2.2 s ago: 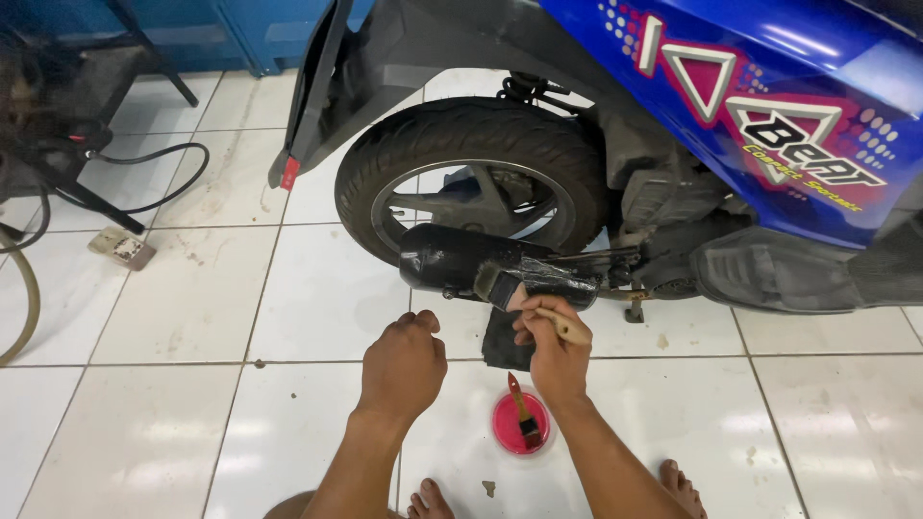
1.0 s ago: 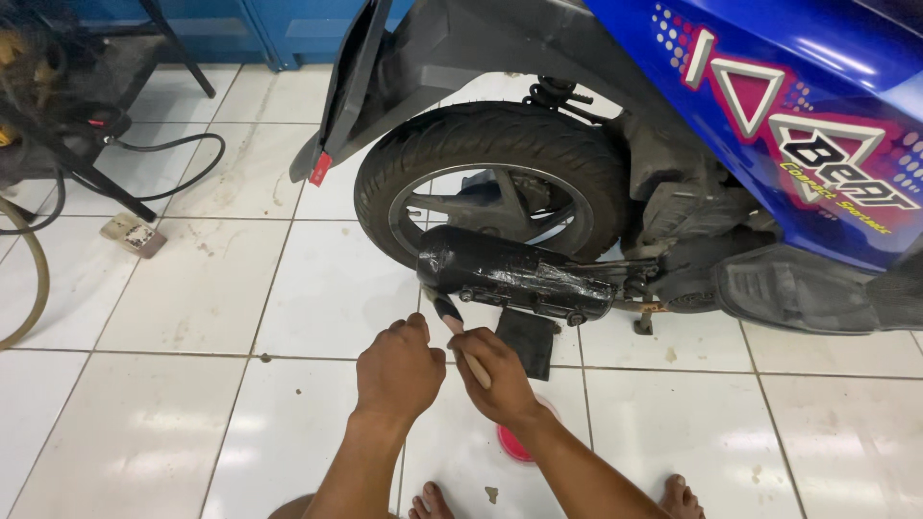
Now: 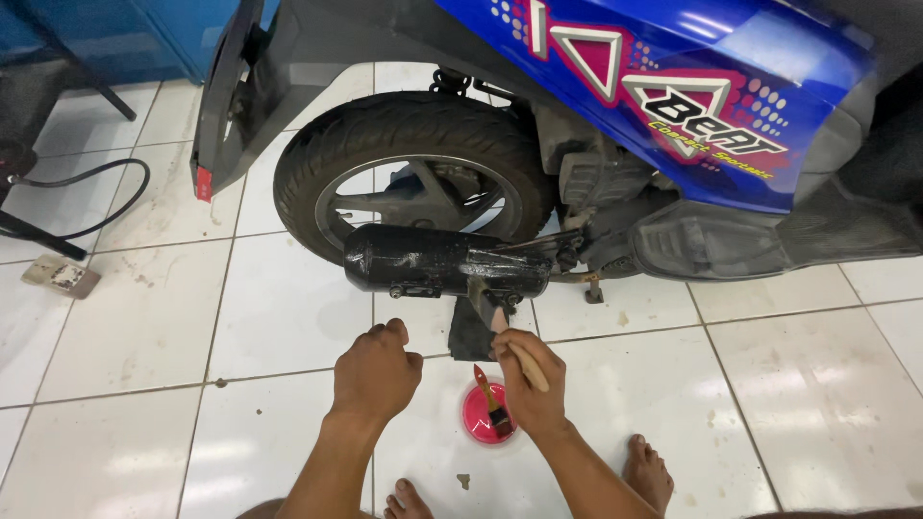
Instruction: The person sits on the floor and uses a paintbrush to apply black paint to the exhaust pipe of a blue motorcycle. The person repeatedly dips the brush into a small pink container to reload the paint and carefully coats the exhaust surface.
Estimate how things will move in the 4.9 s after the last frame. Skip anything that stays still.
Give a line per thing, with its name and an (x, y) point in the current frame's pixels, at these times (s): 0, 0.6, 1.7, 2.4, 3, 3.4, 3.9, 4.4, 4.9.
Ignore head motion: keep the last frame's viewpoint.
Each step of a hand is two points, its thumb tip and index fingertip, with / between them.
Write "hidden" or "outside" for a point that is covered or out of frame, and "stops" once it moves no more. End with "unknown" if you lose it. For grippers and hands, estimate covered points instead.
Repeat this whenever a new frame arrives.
wooden-handled paintbrush: (505, 332) (534, 327) (592, 354) (580, 336) (531, 318) (492, 281) (529, 281) (529, 292) (562, 325)
black square pad: (470, 332) (470, 332) (487, 339) (494, 326) stops
left hand: (402, 357)/(398, 346) (435, 352)/(429, 339) (522, 351)/(505, 328) (488, 379)/(477, 372) (434, 360)/(420, 327) (434, 352)/(419, 332) (441, 323)/(430, 296) (432, 330)/(419, 300) (423, 332)/(408, 306)
right hand: (505, 349)/(496, 343) (532, 337)/(524, 330) (592, 365)/(585, 362) (586, 350)/(577, 345) (522, 331)/(514, 328) (491, 289)/(486, 281) (530, 292)/(524, 285) (527, 304)/(518, 296) (560, 336)/(548, 325)

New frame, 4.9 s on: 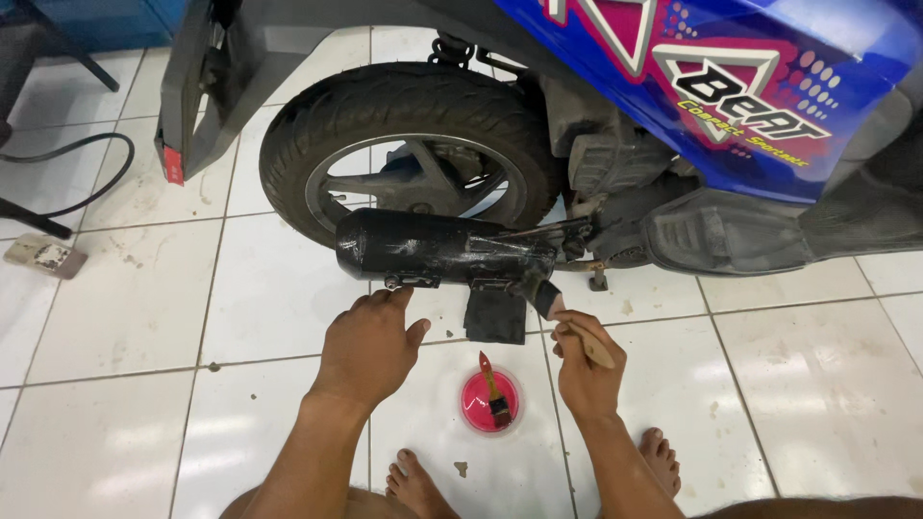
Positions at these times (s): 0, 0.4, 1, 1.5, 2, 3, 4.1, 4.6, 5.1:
wooden-handled paintbrush: (567, 319) (561, 316) (552, 318) (561, 316) (568, 311) (566, 310) (557, 309) (564, 301) (577, 299)
left hand: (419, 324)/(404, 295) (414, 329)/(400, 301) (433, 326)/(422, 293) (419, 332)/(416, 307) (418, 323)/(418, 322) (427, 319)/(426, 303) (418, 320)/(416, 303) stops
right hand: (564, 330)/(552, 318) (558, 330)/(547, 317) (550, 317)/(541, 304) (542, 316)/(548, 300) (541, 308)/(551, 294) (545, 307)/(551, 288) (534, 312)/(543, 287) (542, 299)/(546, 279) (555, 294)/(560, 277)

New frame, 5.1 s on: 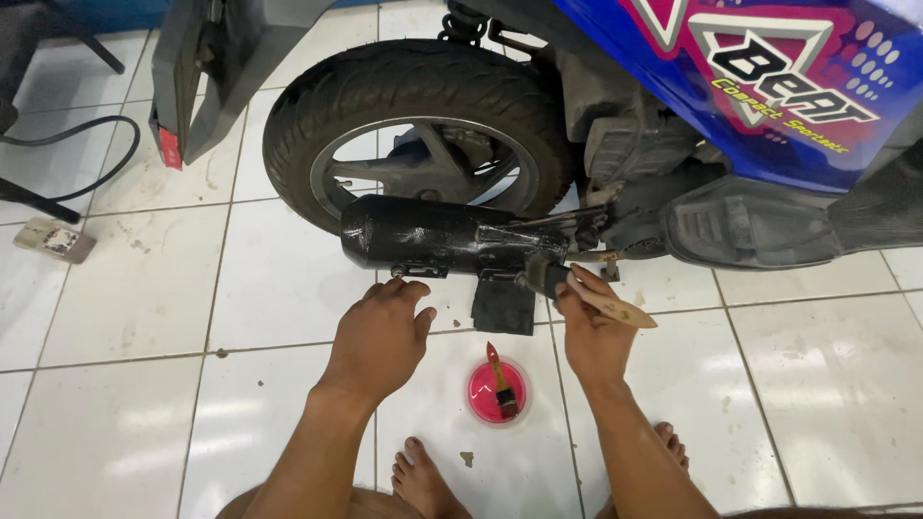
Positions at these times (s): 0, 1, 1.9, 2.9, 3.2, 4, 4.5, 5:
wooden-handled paintbrush: (587, 293) (558, 288) (462, 286) (472, 274) (499, 254) (545, 259) (599, 278) (607, 257)
left hand: (424, 313)/(423, 293) (409, 318)/(412, 305) (369, 322)/(365, 305) (380, 321)/(378, 304) (382, 321)/(378, 304) (400, 320)/(396, 303) (416, 318)/(408, 300) (424, 319)/(415, 300)
right hand: (565, 288)/(570, 270) (538, 284)/(544, 264) (431, 289)/(440, 263) (446, 275)/(450, 250) (472, 254)/(481, 232) (525, 256)/(533, 240) (580, 262)/(592, 241) (592, 254)/(605, 229)

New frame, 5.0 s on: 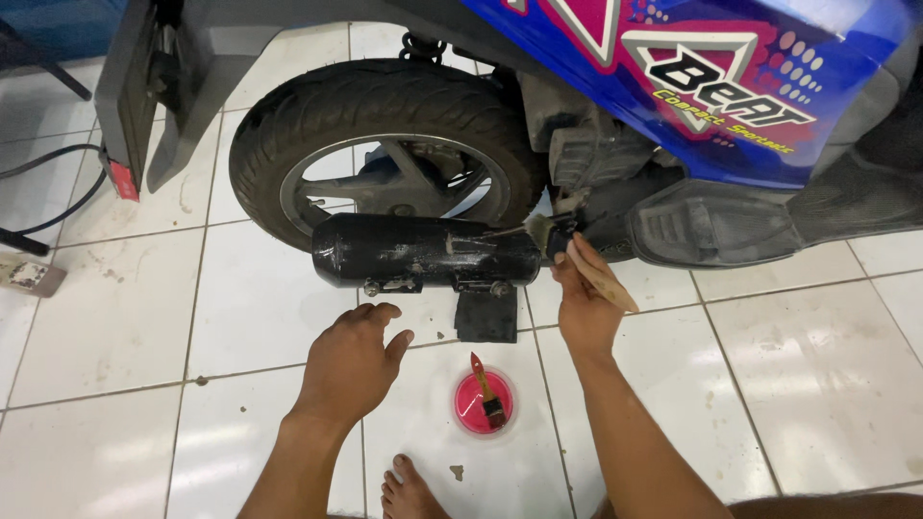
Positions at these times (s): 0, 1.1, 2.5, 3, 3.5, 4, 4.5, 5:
wooden-handled paintbrush: (581, 262) (597, 265) (575, 239) (552, 258) (589, 263) (603, 274) (598, 259) (593, 258)
left hand: (402, 336)/(393, 316) (474, 308)/(467, 285) (463, 320)/(454, 299) stops
right hand: (567, 261)/(578, 235) (583, 265)/(597, 248) (568, 240)/(562, 222) (546, 256)/(538, 247) (578, 261)/(575, 248) (592, 268)/(610, 242) (591, 256)/(605, 230) (585, 257)/(594, 234)

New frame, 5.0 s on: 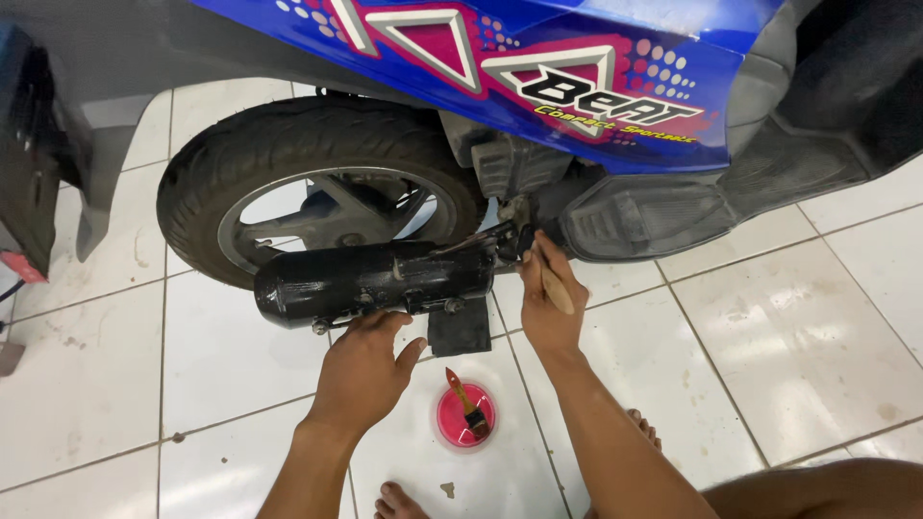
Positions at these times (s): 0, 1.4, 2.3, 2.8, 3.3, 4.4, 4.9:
wooden-handled paintbrush: (539, 261) (521, 261) (509, 260) (511, 275) (542, 264) (543, 271) (524, 278)
right hand: (531, 261)/(537, 237) (510, 264)/(506, 237) (499, 269)/(490, 251) (500, 282)/(492, 262) (534, 258)/(540, 241) (537, 270)/(543, 246) (510, 280)/(510, 264)

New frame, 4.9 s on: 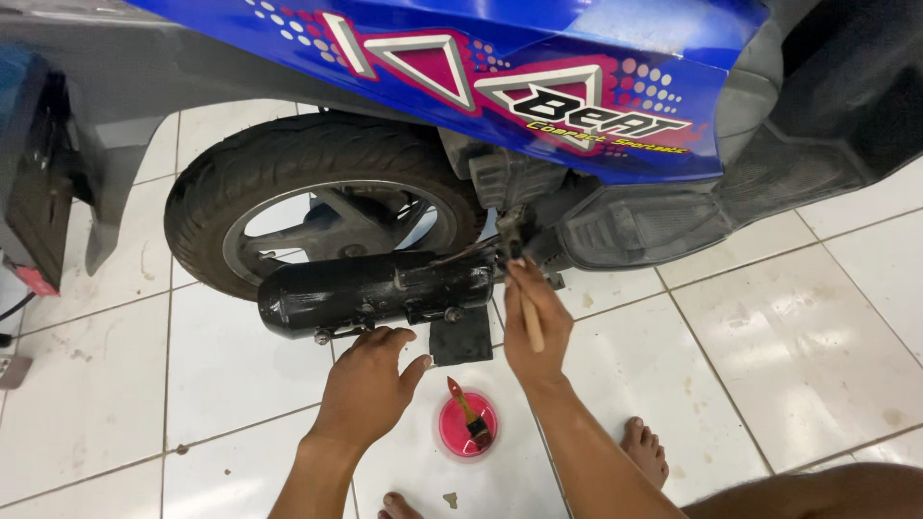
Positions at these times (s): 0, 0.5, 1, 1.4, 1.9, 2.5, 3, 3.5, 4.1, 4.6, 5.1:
wooden-handled paintbrush: (522, 285) (532, 287) (553, 317) (531, 308) (538, 306) (533, 304) (526, 309) (519, 314) (499, 323) (534, 284) (544, 247)
right hand: (509, 287)/(508, 272) (517, 288)/(519, 269) (544, 314)/(544, 298) (528, 305)/(524, 296) (533, 305)/(530, 292) (526, 307)/(521, 292) (519, 311)/(510, 298) (512, 312)/(501, 298) (491, 321)/(482, 310) (519, 280)/(513, 268) (522, 243)/(522, 225)

